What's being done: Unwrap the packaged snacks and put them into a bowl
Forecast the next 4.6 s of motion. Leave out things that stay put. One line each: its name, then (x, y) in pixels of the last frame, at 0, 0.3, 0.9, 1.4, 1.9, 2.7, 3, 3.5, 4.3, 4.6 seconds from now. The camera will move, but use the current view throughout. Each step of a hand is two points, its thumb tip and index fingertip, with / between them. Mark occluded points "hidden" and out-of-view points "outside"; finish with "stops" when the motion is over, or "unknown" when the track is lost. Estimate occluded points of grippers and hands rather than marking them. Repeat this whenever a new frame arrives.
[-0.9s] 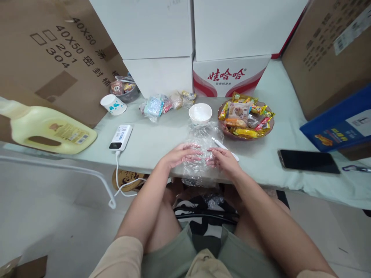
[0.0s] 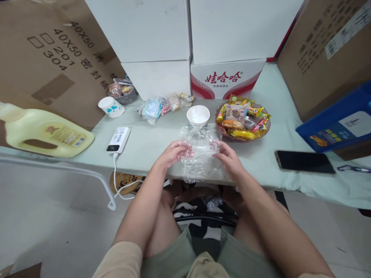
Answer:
clear plastic wrap: (199, 153) (201, 157) (197, 162) (194, 164) (201, 152) (201, 154) (208, 148) (203, 153) (211, 140) (194, 119)
left hand: (190, 149)/(190, 148) (193, 151)/(193, 150) (187, 149)/(189, 149) (186, 154)/(187, 153) (196, 149)/(193, 147) (190, 157)/(189, 143) (191, 147)/(186, 142) (203, 150)/(201, 148) (195, 141)/(196, 140) (189, 139)/(190, 144)
right hand: (213, 154)/(211, 144) (212, 155)/(215, 139) (218, 162)/(205, 152) (204, 160)/(207, 148) (207, 154)/(206, 154) (218, 146)/(213, 144) (210, 155)/(214, 149) (209, 154)/(206, 147) (208, 141)/(216, 142) (198, 117)/(195, 116)

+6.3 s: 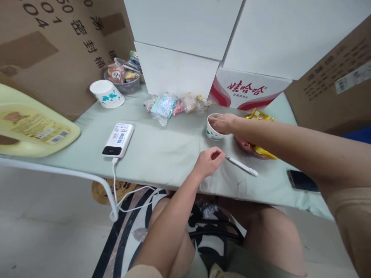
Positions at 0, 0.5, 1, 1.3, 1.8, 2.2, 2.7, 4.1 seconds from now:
white paper cup with blue pattern: (216, 128) (216, 128) (216, 128) (216, 128) (216, 128) (219, 126) (237, 115) (287, 110)
brown bowl full of snacks: (257, 144) (257, 144) (257, 144) (257, 144) (257, 144) (263, 134) (271, 148) (276, 134)
left hand: (224, 155)/(222, 160) (224, 154)/(221, 159) (225, 154)/(222, 159) (224, 154)/(221, 159) (219, 149)/(214, 146) (219, 140)/(213, 126) (235, 125)/(231, 122) (227, 142)/(221, 138)
right hand: (209, 130)/(214, 129) (212, 120)/(217, 121) (211, 128)/(213, 129) (236, 115)/(226, 112) (281, 175)/(282, 167) (271, 164)/(270, 154) (281, 173)/(283, 174) (273, 153)/(277, 156)

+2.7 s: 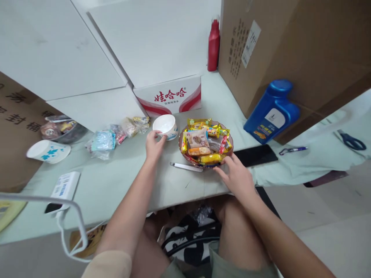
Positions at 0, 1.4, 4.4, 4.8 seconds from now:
white paper cup with blue pattern: (165, 127) (201, 106) hidden hidden
brown bowl full of snacks: (206, 144) (203, 130) hidden hidden
white paper cup with blue pattern: (49, 152) (49, 152) (43, 165) (54, 167)
left hand: (166, 137)/(162, 135) (148, 161)/(148, 157) (125, 185)/(134, 175) (134, 190)/(145, 184)
right hand: (216, 167)/(221, 166) (207, 149)/(216, 149) (44, 166)/(47, 166) (57, 168)/(59, 164)

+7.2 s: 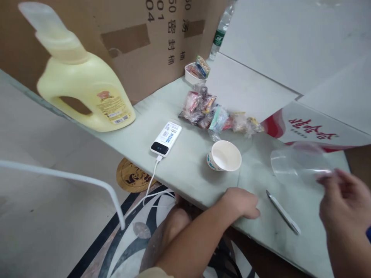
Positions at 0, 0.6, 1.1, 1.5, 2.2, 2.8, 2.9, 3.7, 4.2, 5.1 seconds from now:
clear plastic bowl: (300, 164) (293, 178) stops
yellow snack packets: (253, 125) (253, 125) (256, 126) (266, 145) (292, 193) (267, 173) (265, 171) (272, 178) (278, 194) (274, 200)
clear plastic wrap: (252, 127) (252, 127) (253, 129) (264, 148) (290, 195) (267, 173) (264, 172) (270, 176) (271, 189) (271, 205)
white utility knife: (283, 212) (283, 212) (283, 212) (283, 212) (283, 212) (281, 202) (281, 198) (285, 199) (304, 218) (304, 218)
left hand: (257, 213)/(251, 209) (264, 216)/(259, 216) (262, 213)/(257, 214) (304, 189)/(291, 181) (306, 210)/(282, 179) (281, 187)/(259, 162) (279, 187)/(258, 160) (280, 188)/(262, 167) (279, 191)/(272, 182) (267, 177)/(255, 173)
right hand: (326, 172)/(329, 163) (284, 154)/(278, 148) (255, 132)/(257, 126) unknown

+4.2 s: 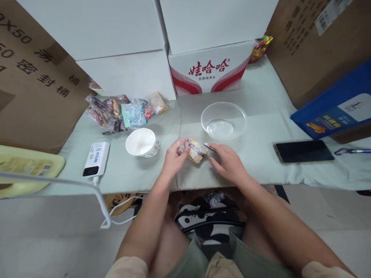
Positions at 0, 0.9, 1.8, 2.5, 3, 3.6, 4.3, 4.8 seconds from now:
yellow snack packets: (194, 151) (195, 157) (206, 154) (205, 159) (216, 122) (222, 116) (224, 124) (225, 130)
clear plastic wrap: (192, 149) (197, 162) (184, 151) (157, 153) (158, 150) (159, 151) (154, 147) (157, 162)
left hand: (192, 148)/(190, 143) (181, 142)/(172, 145) (181, 150)/(184, 155) (125, 148)/(142, 146) (156, 149)/(156, 151) (159, 148)/(158, 154) (159, 147)/(159, 153) (146, 153)/(160, 159)
right hand: (212, 157)/(207, 145) (212, 161)/(209, 156) (200, 158)/(204, 145) (208, 159)/(206, 148) (212, 130)/(214, 121) (219, 118)/(219, 116) unknown

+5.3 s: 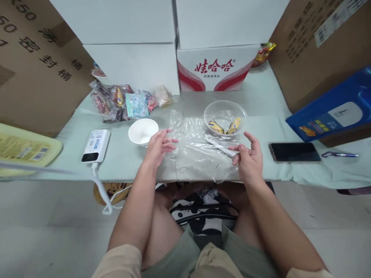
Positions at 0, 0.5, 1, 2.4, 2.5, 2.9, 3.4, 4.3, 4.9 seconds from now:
clear plastic wrap: (197, 144) (195, 141) (197, 154) (202, 179) (199, 176) (196, 159) (197, 165) (198, 167) (203, 170)
left hand: (173, 133)/(171, 132) (171, 147)/(168, 140) (167, 157)/(166, 159) (188, 161)/(188, 154) (185, 151)/(185, 152) (181, 147)/(195, 142) (197, 156)/(189, 149) (194, 150)/(189, 149) (196, 158)/(196, 148)
right hand: (238, 143)/(241, 134) (233, 152)/(232, 140) (232, 159)/(231, 163) (201, 167)/(203, 169) (201, 166)/(204, 165) (204, 157)/(210, 155) (210, 149)/(205, 155) (206, 152)/(211, 149) (210, 154)/(207, 150)

